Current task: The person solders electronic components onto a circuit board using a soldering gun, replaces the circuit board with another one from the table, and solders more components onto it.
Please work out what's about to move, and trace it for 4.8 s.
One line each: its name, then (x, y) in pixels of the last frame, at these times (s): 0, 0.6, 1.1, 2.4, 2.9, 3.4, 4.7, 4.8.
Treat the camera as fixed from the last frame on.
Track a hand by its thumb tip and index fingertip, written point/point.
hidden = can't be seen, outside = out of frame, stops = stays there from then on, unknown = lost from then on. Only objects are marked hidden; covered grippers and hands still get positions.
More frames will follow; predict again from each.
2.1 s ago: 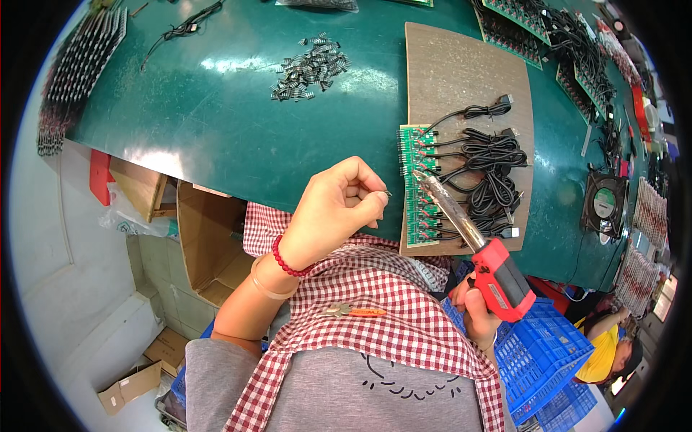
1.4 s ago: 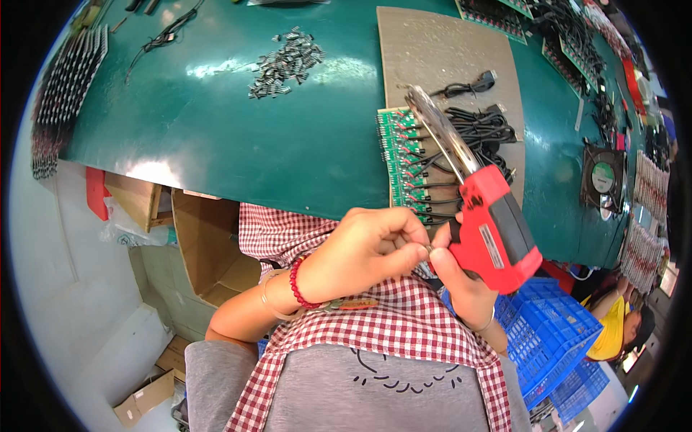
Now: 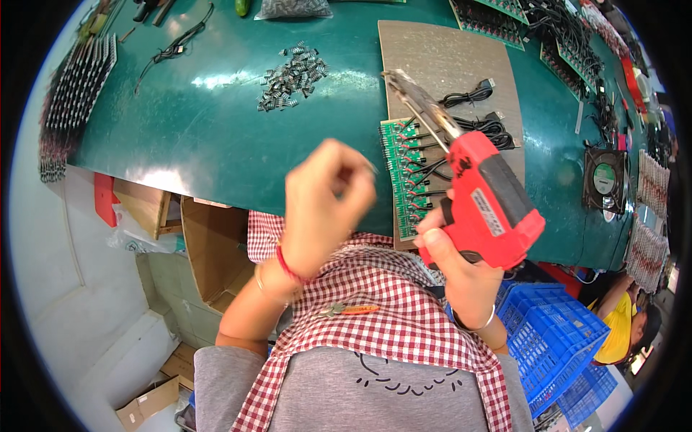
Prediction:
red soldering gun: (479, 186) (487, 213) (505, 219) (492, 257) (492, 256) (493, 263) (517, 260) (519, 258)
small black electronic component: (373, 168) (331, 135) (331, 135) (331, 135) (331, 135) (331, 135) (331, 135) (338, 144)
small black electronic component: hidden (431, 263) (403, 213) (390, 178) (391, 178) (392, 178) hidden hidden
left hand: (361, 172)/(360, 167) (423, 269)/(417, 264) (396, 215)/(392, 218) (387, 180)/(382, 183) (387, 180)/(380, 182) (388, 180)/(381, 183) (340, 141)/(326, 131) (337, 138)/(324, 130)
right hand: (427, 235)/(447, 190) (438, 262)/(454, 218) (457, 260)/(471, 220) (465, 286)/(467, 277) (470, 283)/(470, 268) (468, 287)/(468, 276) (492, 284)/(493, 258) (493, 283)/(493, 256)

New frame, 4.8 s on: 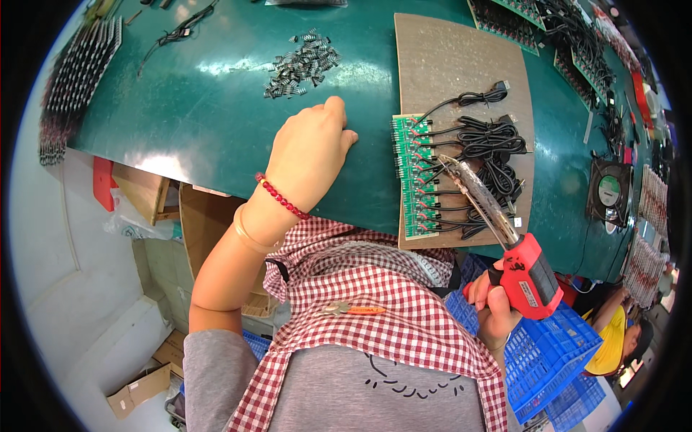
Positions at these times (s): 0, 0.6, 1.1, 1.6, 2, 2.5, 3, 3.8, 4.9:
red soldering gun: (523, 265) (505, 231) (483, 226) (486, 230) (496, 227) (491, 229) (529, 226) (510, 265) (490, 267)
small black electronic component: (348, 136) (393, 202) (431, 264) (432, 260) (430, 253) (432, 256) (387, 159) (391, 171) hidden
left hand: (346, 129)/(333, 121) (436, 253)/(436, 253) (420, 264)/(422, 254) (428, 255)/(426, 256) (417, 253)/(416, 246) (420, 254)/(418, 250) (384, 158)/(381, 164) (389, 169)/(383, 177) unknown
right hand: (496, 288)/(497, 260) (445, 275)/(466, 225) (435, 263)/(442, 254) (432, 265)/(441, 248) (442, 260)/(454, 231) (437, 268)/(450, 239) (480, 256)/(496, 224) (487, 292)/(486, 264) (462, 291)/(463, 275)

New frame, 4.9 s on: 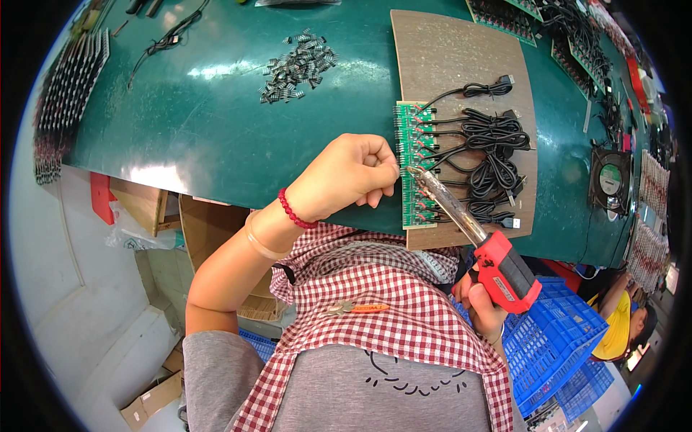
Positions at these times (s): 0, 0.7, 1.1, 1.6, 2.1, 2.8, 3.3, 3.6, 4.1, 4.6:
red soldering gun: (497, 262) (499, 263) (495, 266) (505, 269) (515, 264) (509, 235) (499, 232) (508, 244) (495, 260) (507, 270)
small black electronic component: hidden hidden hidden hidden hidden (445, 267) (437, 265) (409, 228) (398, 188) (401, 186)
right hand: (470, 287)/(470, 271) (472, 287)/(469, 275) (466, 289)/(464, 287) (472, 293)/(469, 286) (485, 289)/(488, 263) (443, 277)/(467, 235) (442, 269)/(450, 252) (465, 274)/(472, 245) (466, 288)/(466, 280) (480, 294)/(484, 264)

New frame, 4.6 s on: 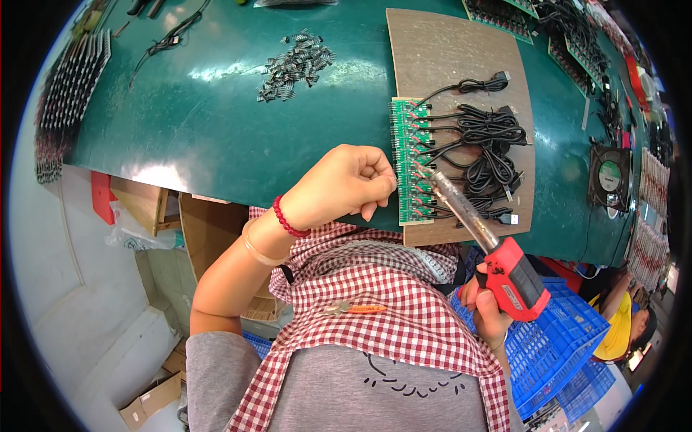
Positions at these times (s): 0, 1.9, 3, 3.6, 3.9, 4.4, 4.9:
red soldering gun: (506, 268) (492, 272) (526, 270) (489, 236) (483, 236) (511, 268) (492, 278)
small black electronic component: hidden hidden hidden (433, 274) (430, 266) (397, 194) (399, 192)
left hand: (392, 185)/(387, 190) (390, 184)/(388, 185) (311, 89)/(299, 91) (432, 279)/(425, 270) (420, 266)/(419, 263) (393, 194)/(386, 199) (393, 194)/(389, 198)
right hand: (479, 292)/(482, 262) (465, 296)/(465, 284) (493, 294)/(495, 259) (433, 282)/(451, 238) (437, 267)/(439, 263) (481, 292)/(486, 257) (460, 300)/(468, 274)

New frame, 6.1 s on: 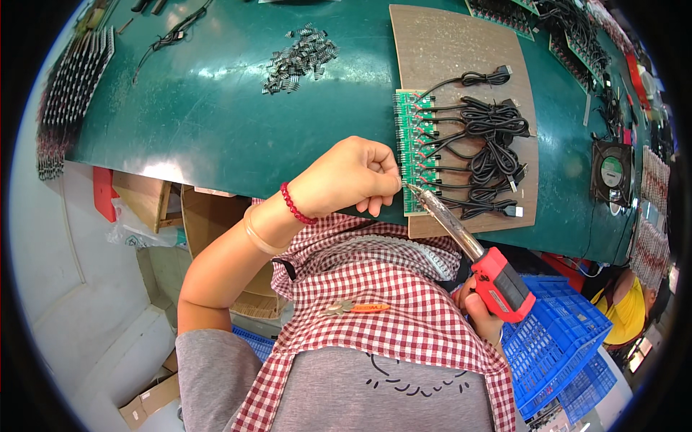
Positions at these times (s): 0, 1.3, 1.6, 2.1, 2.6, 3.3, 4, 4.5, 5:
red soldering gun: (494, 275) (537, 259) (521, 224) (507, 229) (518, 255) (493, 278) (495, 278) (492, 284) (516, 280)
small black electronic component: hidden hidden (434, 249) (440, 270) (403, 202) (402, 194) (402, 194) (404, 195) hidden
left hand: (397, 185)/(391, 189) (307, 91)/(302, 92) (427, 251)/(424, 235) (427, 274)/(430, 260) (396, 202)/(393, 206) (395, 196)/(389, 201) (395, 196)/(390, 200) (396, 196)/(391, 201) (388, 178)/(381, 179)
right hand: (460, 298)/(461, 292) (507, 279)/(507, 250) (466, 263)/(488, 217) (447, 271)/(464, 231) (475, 279)/(488, 246) (460, 302)/(465, 295) (465, 303)/(466, 294) (463, 305)/(466, 301) (487, 301)/(491, 274)

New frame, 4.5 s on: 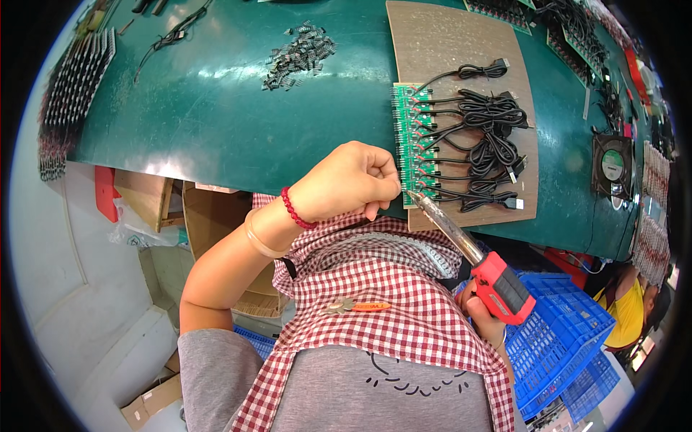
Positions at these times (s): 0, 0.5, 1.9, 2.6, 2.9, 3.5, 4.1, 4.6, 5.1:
red soldering gun: (494, 279) (518, 274) (499, 221) (524, 252) (511, 278) (496, 280) (500, 282) (495, 282) (501, 280)
small black electronic component: hidden hidden (442, 252) (401, 204) (402, 201) (404, 200) (405, 199) (406, 199) hidden
left hand: (395, 190)/(390, 194) (387, 172)/(380, 173) (438, 250)/(430, 243) (394, 206)/(389, 212) (395, 201)/(388, 208) (397, 202)/(391, 208) stops
right hand: (465, 300)/(468, 296) (489, 295)/(493, 268) (439, 261)/(459, 217) (492, 277)/(499, 241) (486, 303)/(487, 272) (463, 302)/(469, 292) (466, 306)/(472, 293) (463, 305)/(466, 295) (472, 304)/(472, 294)

